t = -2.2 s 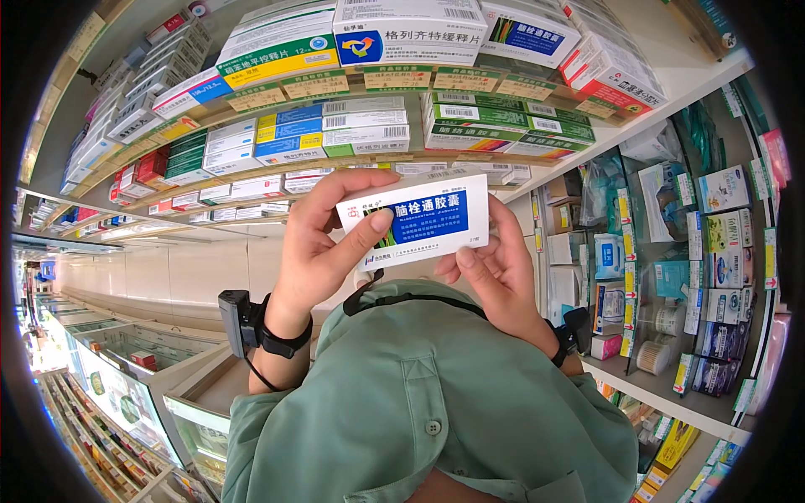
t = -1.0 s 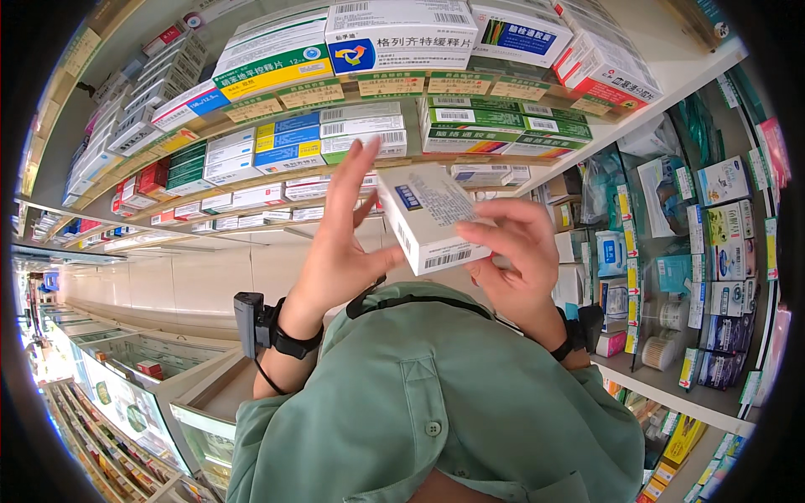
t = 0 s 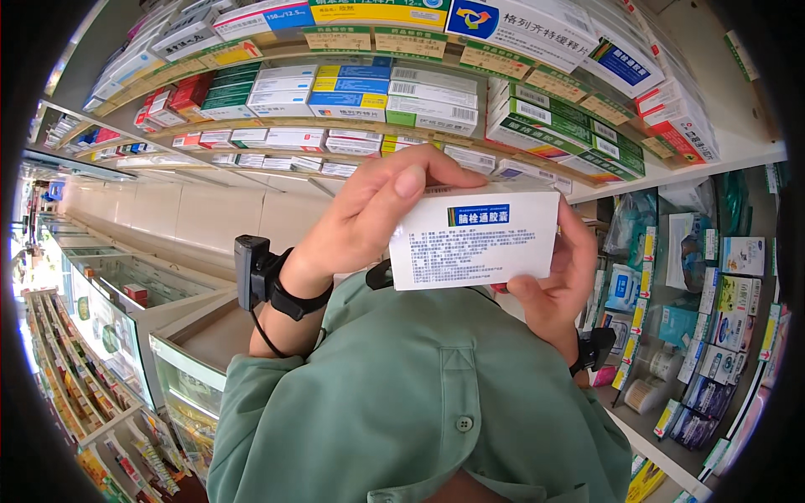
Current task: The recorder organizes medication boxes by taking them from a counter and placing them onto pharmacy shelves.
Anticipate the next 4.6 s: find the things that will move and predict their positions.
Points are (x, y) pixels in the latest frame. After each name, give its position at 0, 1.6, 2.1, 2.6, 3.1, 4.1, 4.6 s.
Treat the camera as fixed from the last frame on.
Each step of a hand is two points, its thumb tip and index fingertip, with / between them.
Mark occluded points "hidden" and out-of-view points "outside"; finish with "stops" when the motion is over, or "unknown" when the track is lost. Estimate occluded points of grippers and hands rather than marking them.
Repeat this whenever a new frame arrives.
right hand: (500, 287)/(556, 201) (494, 293)/(549, 205) (495, 293)/(546, 206) (496, 290)/(551, 203) (496, 285)/(552, 198) (495, 288)/(547, 200) (490, 287)/(538, 203)

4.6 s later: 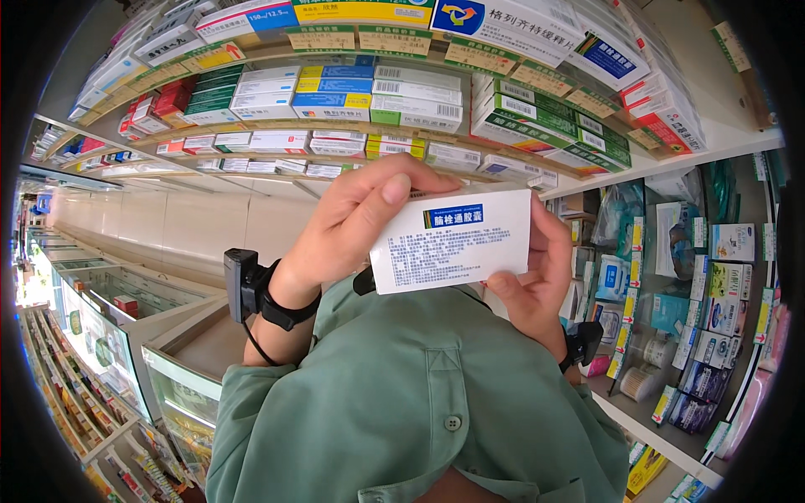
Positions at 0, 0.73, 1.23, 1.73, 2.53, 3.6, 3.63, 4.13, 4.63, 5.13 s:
left hand: (404, 185)/(441, 190) (408, 170)/(443, 183) stops
right hand: (481, 283)/(527, 198) (482, 271)/(527, 188) stops

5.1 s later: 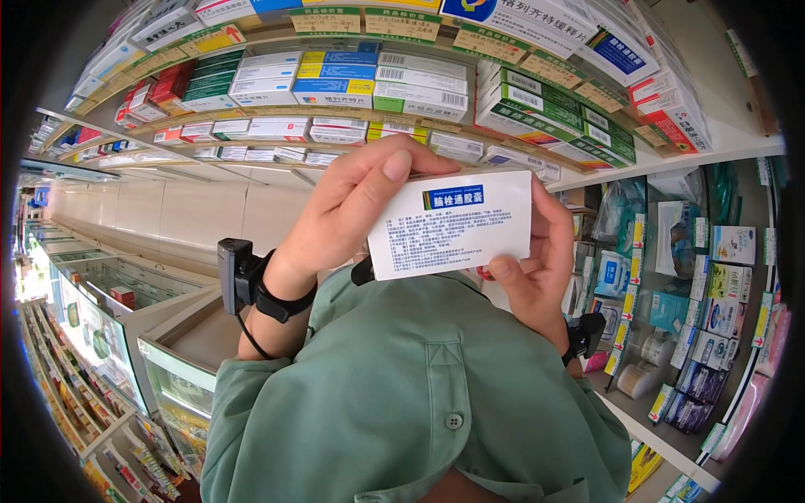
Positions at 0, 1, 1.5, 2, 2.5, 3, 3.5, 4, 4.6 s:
white and blue medicine box (脑栓通胶囊): (452, 224) (451, 224) (449, 227) (448, 228) (450, 224) (457, 192) (584, 156) (633, 69) (607, 57)
left hand: (403, 157)/(442, 173) (406, 160)/(443, 176) (404, 166)/(441, 177) (401, 166)/(440, 179) (405, 161)/(441, 175) (429, 206)/(432, 148) (471, 272)/(503, 224) (427, 251)/(444, 222) (422, 244)/(441, 218)
right hand: (485, 264)/(530, 177) (482, 266)/(525, 181) (480, 270)/(523, 185) (481, 268)/(523, 182) (482, 263)/(526, 178) (501, 232)/(542, 157) (573, 178)/(614, 117) (646, 87)/(643, 34) (614, 85)/(610, 31)

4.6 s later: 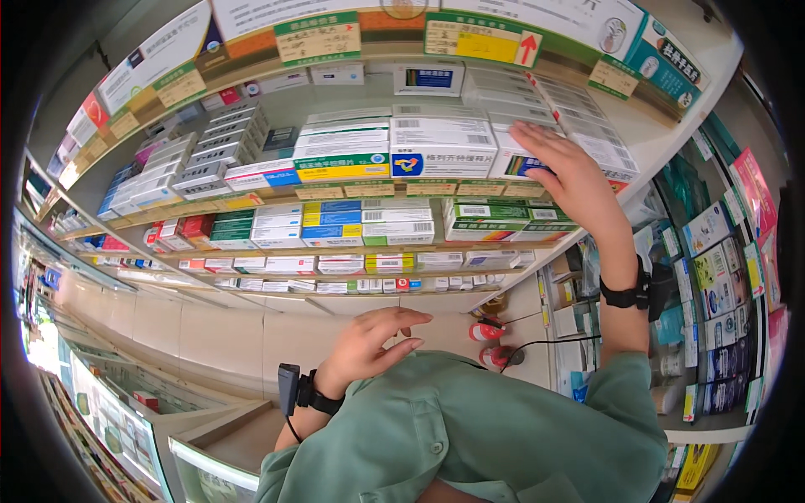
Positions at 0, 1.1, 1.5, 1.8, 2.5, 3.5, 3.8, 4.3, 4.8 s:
left hand: (416, 341)/(425, 319) (394, 395)/(390, 392) (332, 380)/(335, 361) (297, 381)/(300, 361) (272, 356)/(276, 339) (269, 348)/(276, 331) (267, 350)/(274, 335) (267, 350)/(274, 335) (267, 360)/(268, 343)
right hand: (531, 174)/(515, 132) (375, 398)/(358, 372) (258, 319)/(240, 265) (225, 103)/(240, 87) (258, 99)/(259, 98) unknown

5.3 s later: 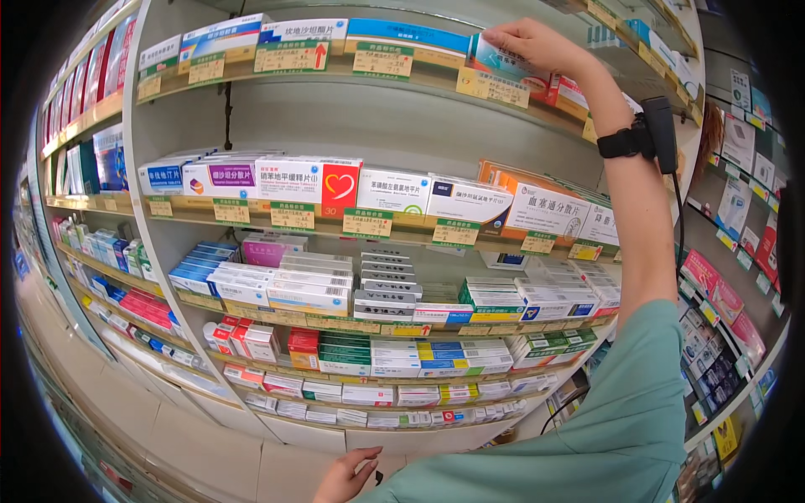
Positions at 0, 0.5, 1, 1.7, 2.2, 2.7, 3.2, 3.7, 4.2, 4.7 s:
left hand: (376, 464)/(378, 452) (374, 464)/(375, 450) (371, 469)/(373, 456) (374, 473)/(375, 459) (365, 478)/(365, 462) (367, 476)/(366, 460) (368, 475)/(368, 460) (362, 463)/(359, 452) (355, 474)/(351, 464) (357, 481)/(353, 469)
right hand: (484, 36)/(486, 39) (470, 25)/(468, 32) (457, 15)/(478, 51) outside/(377, 2) (349, 21)/(389, 38) (314, 54)/(308, 44) unknown

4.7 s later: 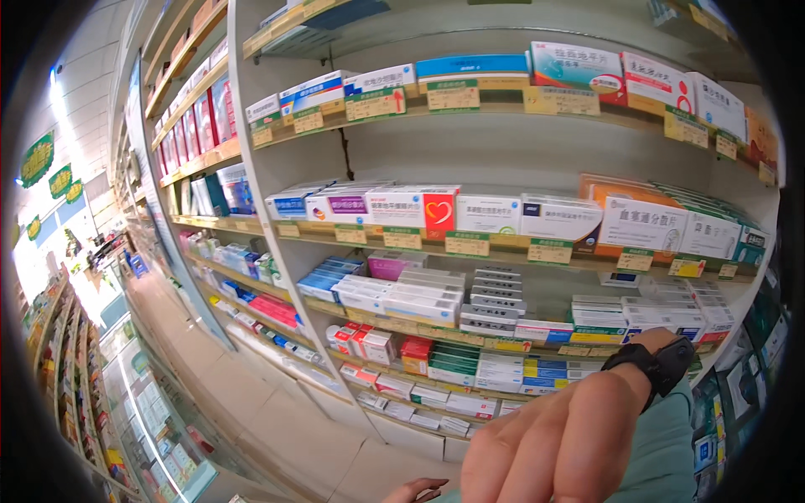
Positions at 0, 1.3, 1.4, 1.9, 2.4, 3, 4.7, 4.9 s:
left hand: (433, 484)/(435, 472) (451, 472)/(457, 455) (450, 473)/(457, 456) (450, 475)/(457, 459) (452, 481)/(459, 464) (451, 485)/(458, 467) (449, 492)/(454, 473) (446, 487)/(452, 472)
right hand: (591, 490)/(569, 495) outside outside outside unknown

